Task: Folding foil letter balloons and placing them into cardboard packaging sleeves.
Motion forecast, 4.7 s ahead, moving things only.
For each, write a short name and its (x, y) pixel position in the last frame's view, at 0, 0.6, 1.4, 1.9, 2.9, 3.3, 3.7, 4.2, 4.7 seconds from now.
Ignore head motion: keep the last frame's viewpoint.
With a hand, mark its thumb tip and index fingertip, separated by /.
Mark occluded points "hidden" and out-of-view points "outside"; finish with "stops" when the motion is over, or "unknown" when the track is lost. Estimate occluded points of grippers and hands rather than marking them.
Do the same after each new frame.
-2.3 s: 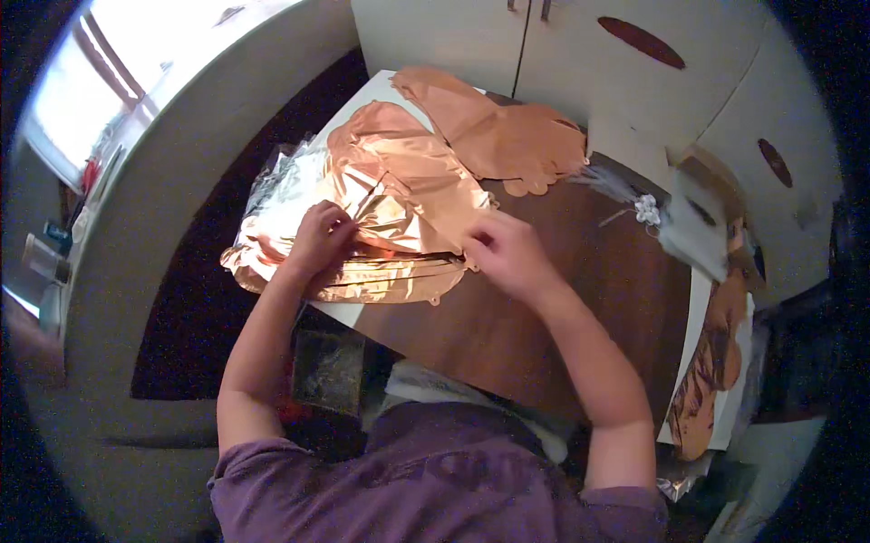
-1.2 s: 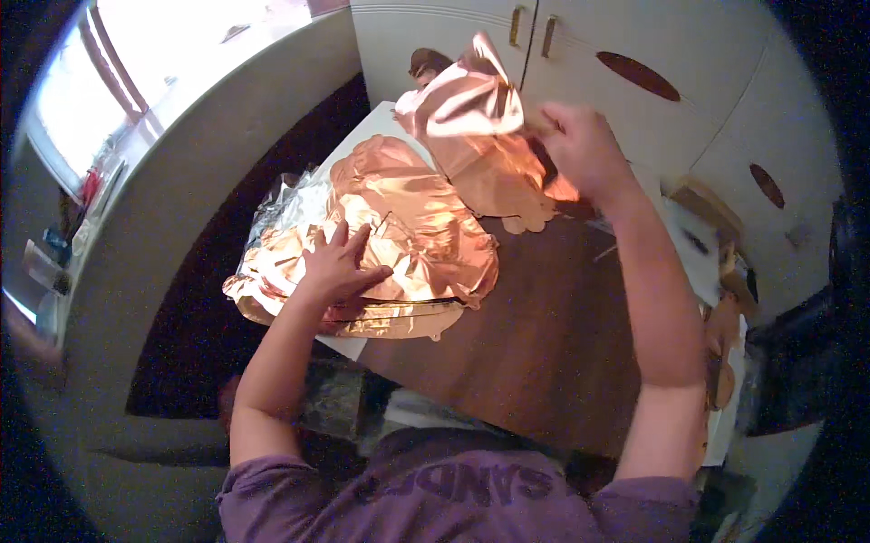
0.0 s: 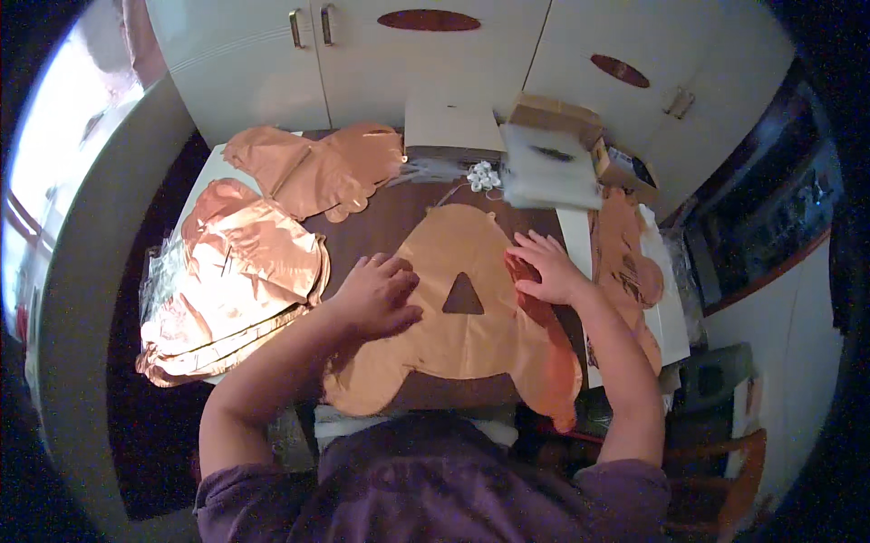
rose-gold foil letter A balloon: (459, 323) (446, 326) (475, 316) (475, 316) (393, 312) (390, 328) stops
rose-gold foil letter F balloon: (625, 271) (625, 271) (614, 285) (746, 380) (446, 304) (440, 293) (430, 272) stops
left hand: (412, 310)/(412, 285) (416, 205)/(416, 195) (511, 269)/(524, 246) (593, 313)/(603, 266) (384, 354)/(385, 308) (373, 342)/(375, 302) (309, 207)/(308, 197) (307, 200)/(304, 197) (313, 193)/(311, 190)
right hand: (518, 284)/(510, 246) (501, 287)/(494, 251) (613, 232)/(616, 237) (768, 382)/(766, 368) (438, 229)/(448, 229) (456, 254)/(455, 235) (362, 211)/(357, 196) (359, 199)/(362, 193) (359, 184)/(363, 183)

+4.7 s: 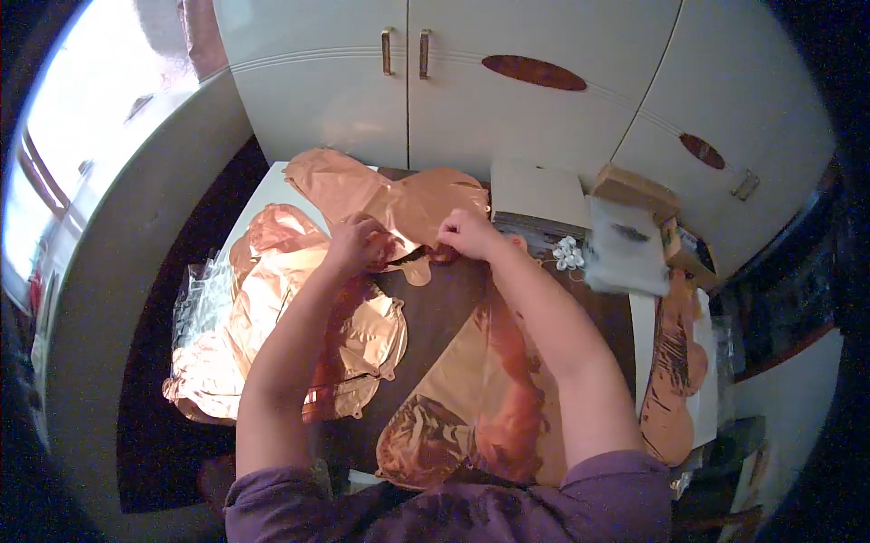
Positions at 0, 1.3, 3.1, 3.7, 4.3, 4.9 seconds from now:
rose-gold foil letter L balloons: (397, 206) (399, 204) (533, 399) (520, 417) (528, 430) (536, 435)
left hand: (388, 239)/(385, 234) (407, 202)/(403, 213) (474, 388)/(482, 366) (490, 411)/(495, 378) (491, 411)/(502, 378) (526, 425)/(543, 404)
right hand: (438, 237)/(441, 236) (438, 243)/(437, 241) (548, 462)/(550, 447) (560, 481)/(554, 485) (568, 469)/(557, 472) (571, 468)/(560, 474)

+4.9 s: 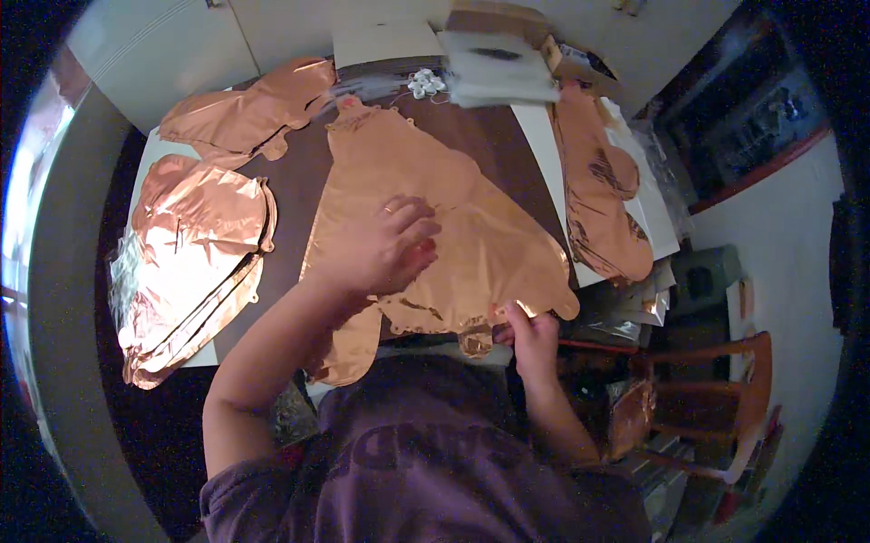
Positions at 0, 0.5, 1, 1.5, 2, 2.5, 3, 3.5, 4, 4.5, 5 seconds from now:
rose-gold foil letter F balloon: (394, 176) (394, 176) (394, 176) (394, 176) (394, 176) (394, 176) (394, 176) (394, 176) (394, 176) (407, 190) (401, 194)
rose-gold foil letter L balloons: (442, 265) (444, 271) (425, 278) (435, 276) (435, 280) (432, 281) (428, 284) (431, 281) (430, 281) (421, 278) (419, 274)
left hand: (428, 259)/(435, 228) (426, 267)/(447, 235) (415, 266)/(446, 227) (420, 265)/(449, 229) (415, 276)/(450, 231) (450, 282)/(465, 246) (445, 285)/(458, 246) (444, 284)/(461, 246) (419, 272)/(416, 229) (410, 276)/(399, 233) (412, 278)/(398, 234)
right hand: (509, 301)/(502, 312) (515, 294)/(509, 296) (444, 337)/(441, 317) (476, 282)/(470, 249) (465, 291)/(461, 250) (463, 290)/(464, 248) (481, 342)/(475, 296) (492, 324)/(478, 305) (490, 326)/(478, 304) (477, 205)/(488, 184) (453, 179)/(465, 170)

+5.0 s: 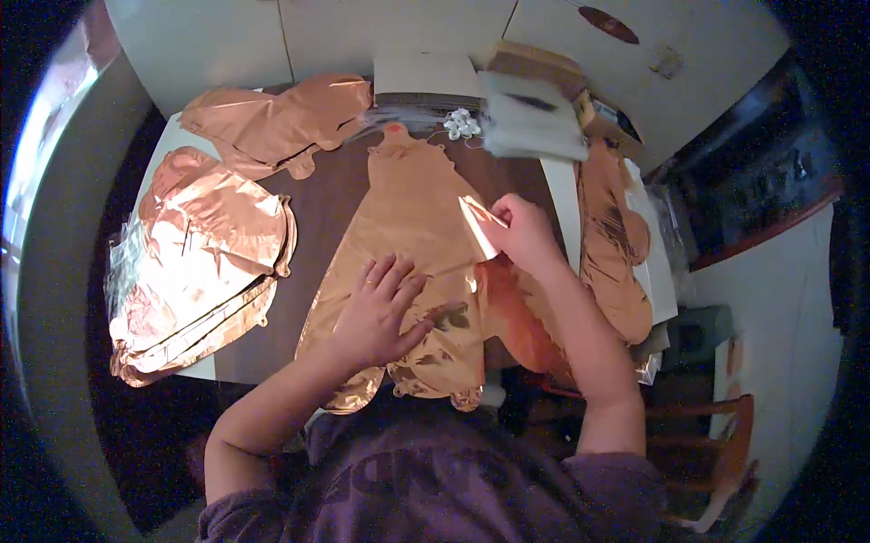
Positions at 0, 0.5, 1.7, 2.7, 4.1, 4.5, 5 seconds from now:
rose-gold foil letter F balloon: (428, 238) (428, 237) (420, 250) (425, 250) (436, 259) stops
left hand: (426, 321)/(418, 276) (427, 322)/(419, 275) (361, 316)/(363, 270) (369, 288)/(374, 241) (430, 314)/(438, 245) (432, 316)/(438, 244) (417, 313)/(430, 241)
right hand: (478, 227)/(490, 219) (464, 248)/(463, 214) (469, 247)/(462, 211) (466, 248)/(464, 208) (464, 246)/(463, 209) (544, 313)/(568, 300) (460, 346)/(463, 336)

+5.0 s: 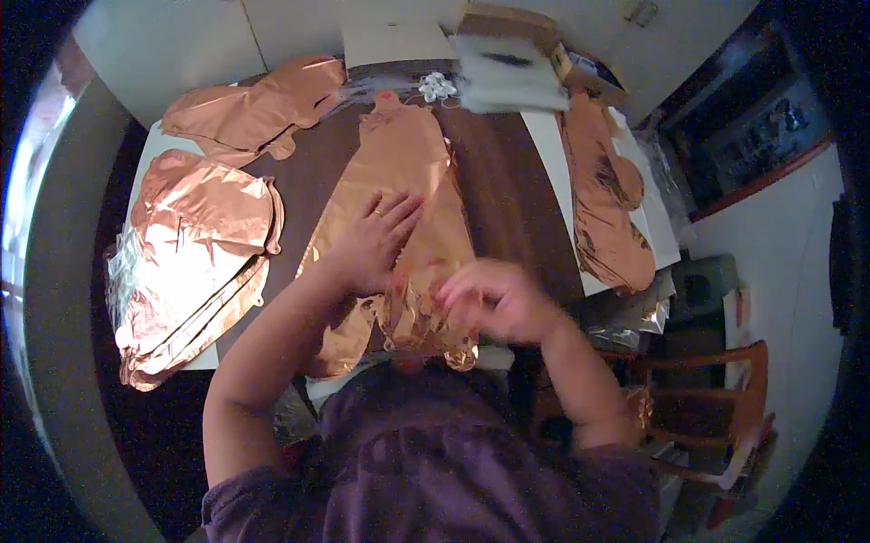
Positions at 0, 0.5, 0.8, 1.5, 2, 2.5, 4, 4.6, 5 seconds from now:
rose-gold foil letter A balloon: (401, 238) (406, 241) (410, 243) (404, 245) (412, 238) (409, 245) (432, 234) (435, 228) (439, 230)
left hand: (414, 277)/(419, 203) (405, 267)/(421, 211) (416, 219)/(426, 181) (450, 196)/(456, 171) (460, 181)/(446, 148) (426, 122)/(408, 102) (422, 286)/(398, 225) (400, 259)/(403, 208) (397, 252)/(402, 203)
right hand: (458, 301)/(460, 291) (447, 235)/(453, 192) (449, 238)/(454, 195) (438, 290)/(450, 233) (433, 293)/(446, 237) (434, 295)/(444, 237) (457, 234)/(454, 208) (409, 310)/(407, 294) (405, 307)/(400, 277)

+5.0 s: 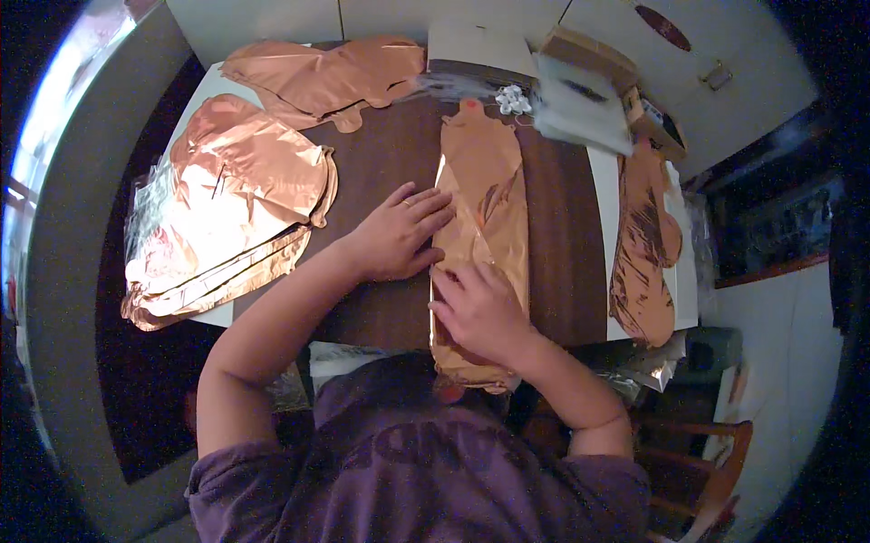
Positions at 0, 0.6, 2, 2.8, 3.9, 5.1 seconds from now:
rose-gold foil letter A balloon: (481, 242) (474, 236) (483, 229) (482, 246) (472, 308) (460, 248)
rose-gold foil letter F balloon: (481, 231) (474, 225) (483, 220) (481, 239) (471, 301) (459, 241)
printed FALL cardboard card: hidden hidden (524, 7) (470, 237) (481, 248) (465, 255)
left hand: (436, 254)/(452, 207) (439, 136)/(411, 92) (485, 278)/(461, 211) (426, 267)/(444, 219) (433, 297)/(470, 267) (436, 326)/(473, 288)
right hand: (435, 310)/(436, 280) (428, 339)/(427, 295) (551, 46)/(553, 50) (509, 372)/(518, 289) (510, 343)/(498, 327) (504, 302)/(533, 257)

